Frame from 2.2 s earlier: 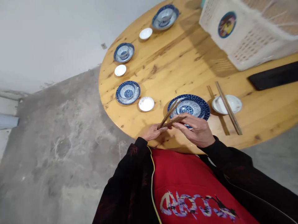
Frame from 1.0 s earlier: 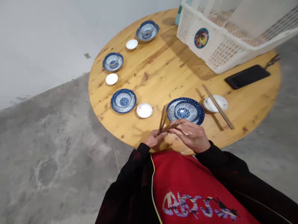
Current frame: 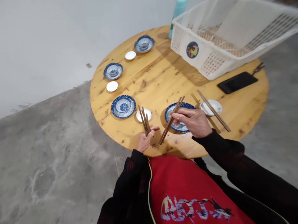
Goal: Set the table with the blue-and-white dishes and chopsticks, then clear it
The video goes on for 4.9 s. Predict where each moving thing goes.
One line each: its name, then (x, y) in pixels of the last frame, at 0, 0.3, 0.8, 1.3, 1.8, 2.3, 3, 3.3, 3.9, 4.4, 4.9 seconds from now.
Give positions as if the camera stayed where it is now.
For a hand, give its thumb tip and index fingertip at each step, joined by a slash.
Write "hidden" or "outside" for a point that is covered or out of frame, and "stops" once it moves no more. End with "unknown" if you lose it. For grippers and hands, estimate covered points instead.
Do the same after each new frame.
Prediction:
pair of wooden chopsticks: (171, 121) (159, 121) (160, 114) (153, 125) (162, 122) (163, 123) (165, 120) (166, 121) (170, 120) (165, 128) (167, 123)
pair of wooden chopsticks: (144, 121) (141, 124) (129, 128) (143, 122) (153, 120) (155, 120) (158, 121) (156, 122) (145, 120) (140, 123) (149, 121)
left hand: (155, 131)/(159, 129) (148, 135)/(151, 136) (139, 137)/(144, 136) (149, 134)/(152, 135) (161, 134)/(161, 133) (163, 134)/(162, 132) (163, 134)/(163, 135) (162, 134)/(163, 134) (153, 128)/(157, 130) (147, 130)/(151, 133) (153, 130)/(156, 133)
right hand: (171, 115)/(173, 121) (160, 110)/(163, 112) (165, 105)/(167, 105) (154, 120)/(157, 125) (162, 123)/(163, 130) (162, 125)/(163, 131) (163, 122)/(164, 125) (165, 120)/(165, 122) (171, 118)/(170, 120) (169, 127)/(168, 129) (169, 123)/(168, 125)

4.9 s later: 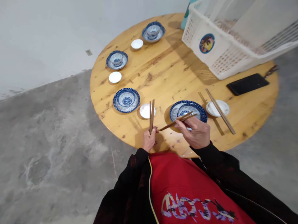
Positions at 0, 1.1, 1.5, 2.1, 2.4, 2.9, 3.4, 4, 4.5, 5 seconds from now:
pair of wooden chopsticks: (177, 121) (150, 109) (148, 110) (148, 112) stops
pair of wooden chopsticks: hidden hidden hidden hidden hidden hidden (153, 133) (175, 153) (189, 174) (143, 167)
pair of wooden chopsticks: (152, 117) (133, 113) (135, 115) (133, 116) (128, 119) (136, 125) (147, 133) (167, 153) (169, 166) (151, 155)
left hand: (156, 127)/(158, 130) (141, 125)/(143, 130) (142, 125)/(144, 131) (139, 124)/(142, 130) (134, 127)/(138, 131) unknown
right hand: (177, 121)/(175, 123) (149, 103)/(153, 104) (148, 104)/(152, 105) (149, 101)/(153, 105) (154, 99)/(156, 103) (150, 130)/(151, 133) (159, 131)/(155, 132) (199, 159)/(193, 153) (227, 168)/(220, 168) unknown

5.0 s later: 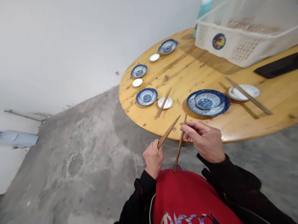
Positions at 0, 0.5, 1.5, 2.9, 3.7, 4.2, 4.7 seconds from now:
pair of wooden chopsticks: (158, 131) (128, 128) (120, 88) (113, 78) (119, 73) (134, 81) (138, 82)
pair of wooden chopsticks: (169, 131) (133, 126) (112, 113) (121, 86) (125, 84) (126, 80) (129, 82)
left hand: (159, 145)/(159, 141) (124, 137)/(124, 131) (110, 117)/(115, 120) (117, 90)/(120, 93) (121, 87)/(124, 90) (124, 85)/(122, 89) (128, 86)/(126, 90)

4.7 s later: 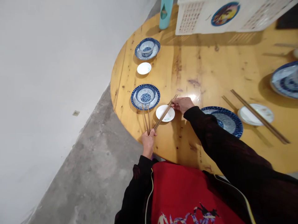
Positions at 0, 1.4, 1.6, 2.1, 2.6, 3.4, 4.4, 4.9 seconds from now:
pair of wooden chopsticks: (147, 120) (151, 120) (151, 120) (151, 120) (149, 119) (146, 119) (147, 142) (141, 127)
left hand: (154, 129)/(154, 135) (157, 129)/(158, 136) (157, 129)/(158, 136) (158, 129)/(158, 135) (155, 129)/(155, 134) (151, 129)/(153, 133) (143, 155)/(144, 145) (117, 176)/(122, 171)

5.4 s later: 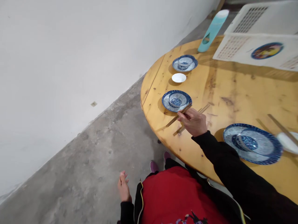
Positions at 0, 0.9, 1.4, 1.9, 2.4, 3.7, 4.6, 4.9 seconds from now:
pair of wooden chopsticks: (168, 113) (152, 103) (144, 97) (138, 84) (141, 82) (179, 71) stops
left hand: (121, 172)/(125, 172) (130, 121)/(133, 119) (133, 106)/(136, 113) (124, 92)/(126, 99) (128, 86)/(128, 93) (165, 69)/(162, 74) stops

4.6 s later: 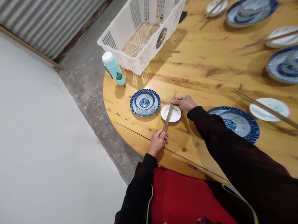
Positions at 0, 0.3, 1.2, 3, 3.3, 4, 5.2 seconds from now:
pair of wooden chopsticks: (266, 108) (266, 108) (266, 108) (266, 108) (266, 108) (266, 108) (260, 103)
left hand: (165, 132)/(168, 136) (166, 130)/(167, 136) (141, 148)/(144, 151) (141, 144)/(143, 147) (145, 142)/(148, 144) (166, 124)/(159, 120) unknown

